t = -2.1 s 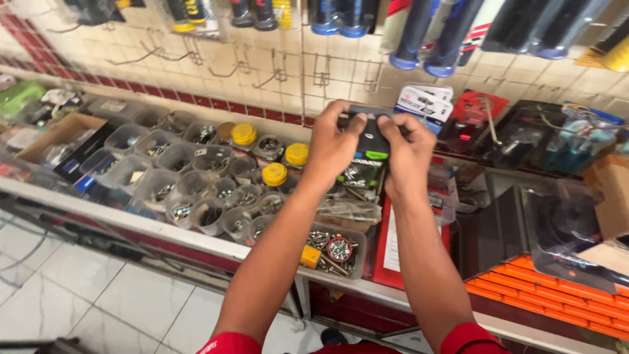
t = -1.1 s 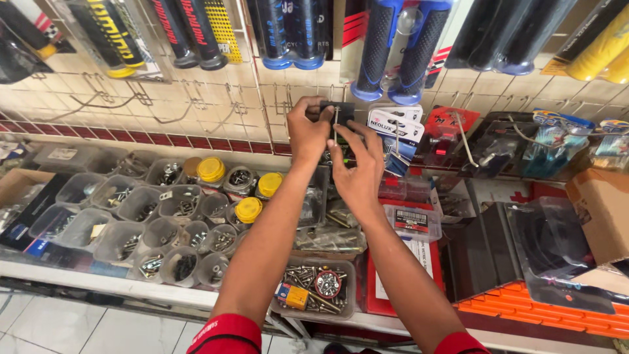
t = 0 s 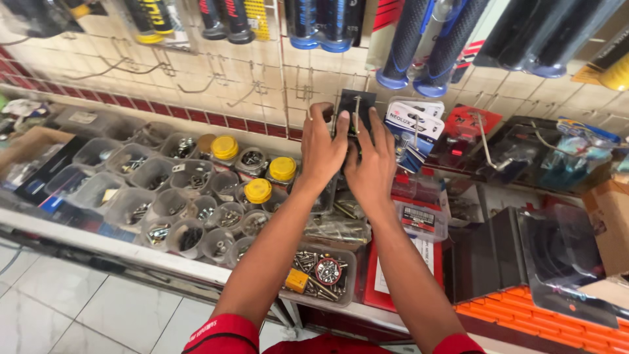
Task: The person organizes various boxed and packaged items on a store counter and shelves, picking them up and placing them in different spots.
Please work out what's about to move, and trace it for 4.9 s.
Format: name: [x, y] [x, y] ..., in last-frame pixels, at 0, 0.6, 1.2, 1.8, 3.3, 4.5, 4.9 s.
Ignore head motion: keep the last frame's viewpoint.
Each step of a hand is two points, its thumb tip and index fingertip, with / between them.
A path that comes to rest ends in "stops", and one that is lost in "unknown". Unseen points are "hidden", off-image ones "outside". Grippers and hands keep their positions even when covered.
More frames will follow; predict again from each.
black and green Luximos box: [354, 123] [348, 103] stops
left hand: [345, 115]/[329, 106] [279, 209]/[260, 192] outside outside unknown
right hand: [354, 146]/[357, 116] [297, 217]/[291, 189] outside/[121, 353] outside unknown

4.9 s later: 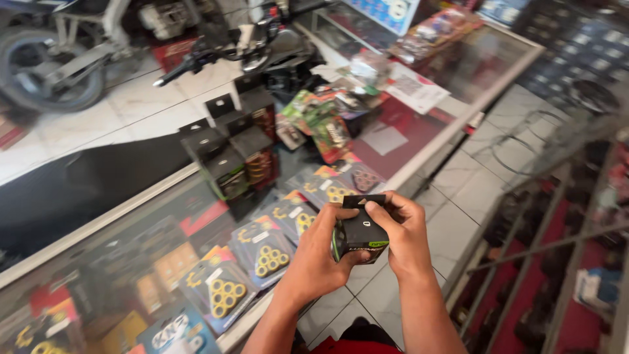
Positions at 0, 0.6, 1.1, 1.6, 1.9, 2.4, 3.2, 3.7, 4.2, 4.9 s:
black and green Luximos box: [362, 232] [476, 288] outside outside outside hidden hidden hidden hidden hidden
left hand: [370, 257]/[353, 212] [470, 260]/[469, 259] outside outside outside unknown
right hand: [369, 205]/[367, 205] [480, 263]/[478, 264] outside outside outside unknown

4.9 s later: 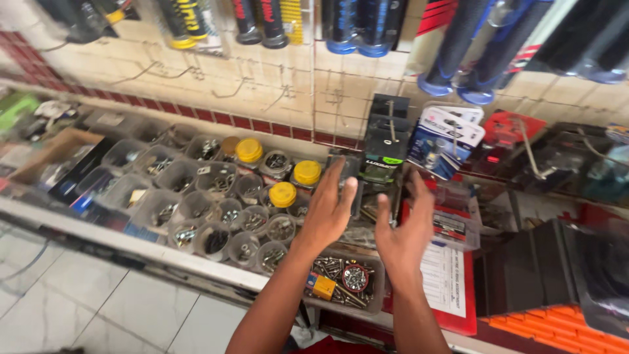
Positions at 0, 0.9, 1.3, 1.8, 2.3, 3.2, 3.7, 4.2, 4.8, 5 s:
left hand: [352, 180]/[341, 157] outside outside unknown
right hand: [383, 199]/[416, 172] outside outside outside unknown

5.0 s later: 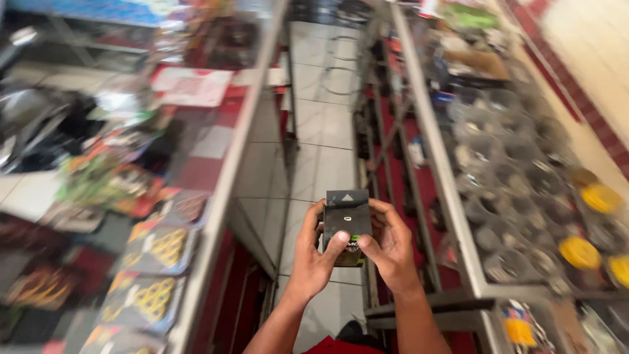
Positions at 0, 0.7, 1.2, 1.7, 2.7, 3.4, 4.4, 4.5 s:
black and green Luximos box: [347, 226] [589, 254] outside outside outside outside outside outside
left hand: [347, 231]/[336, 202] [563, 238]/[558, 225] outside outside outside outside outside outside
right hand: [359, 238]/[362, 201] [562, 274]/[583, 246] outside outside outside outside outside outside

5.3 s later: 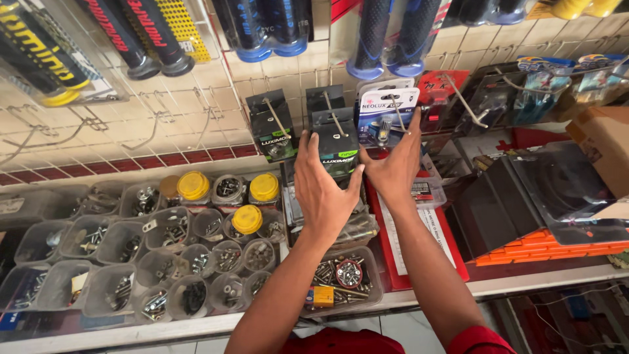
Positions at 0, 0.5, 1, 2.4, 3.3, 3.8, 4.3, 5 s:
left hand: [361, 167]/[312, 134] [360, 170]/[311, 135] [359, 172]/[310, 138] [297, 149]/[241, 123] [260, 259]/[217, 239] outside outside unknown
right hand: [359, 147]/[423, 109] [358, 141]/[423, 103] [361, 147]/[426, 109] [325, 180]/[352, 140] [275, 269]/[260, 235] outside outside unknown

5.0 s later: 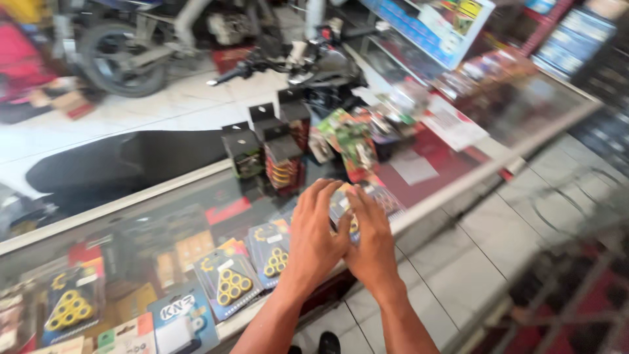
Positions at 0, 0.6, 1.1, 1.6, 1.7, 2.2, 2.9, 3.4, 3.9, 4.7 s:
black and green Luximos box: [244, 151] [245, 136] [245, 140] [237, 146] [232, 147] [271, 180] [377, 283] [470, 331] outside outside
left hand: [349, 213]/[337, 180] [250, 154]/[228, 124] [254, 158]/[246, 132] [245, 159]/[233, 136] [241, 162]/[226, 135] [281, 202]/[253, 168] [384, 303]/[368, 255] [449, 341]/[452, 295] outside outside
right hand: [343, 225]/[350, 193] [284, 182]/[282, 151] [285, 186]/[281, 154] [285, 187]/[280, 155] [286, 186]/[281, 155] [282, 198]/[292, 159] [358, 291]/[398, 264] [470, 323]/[496, 303] outside outside

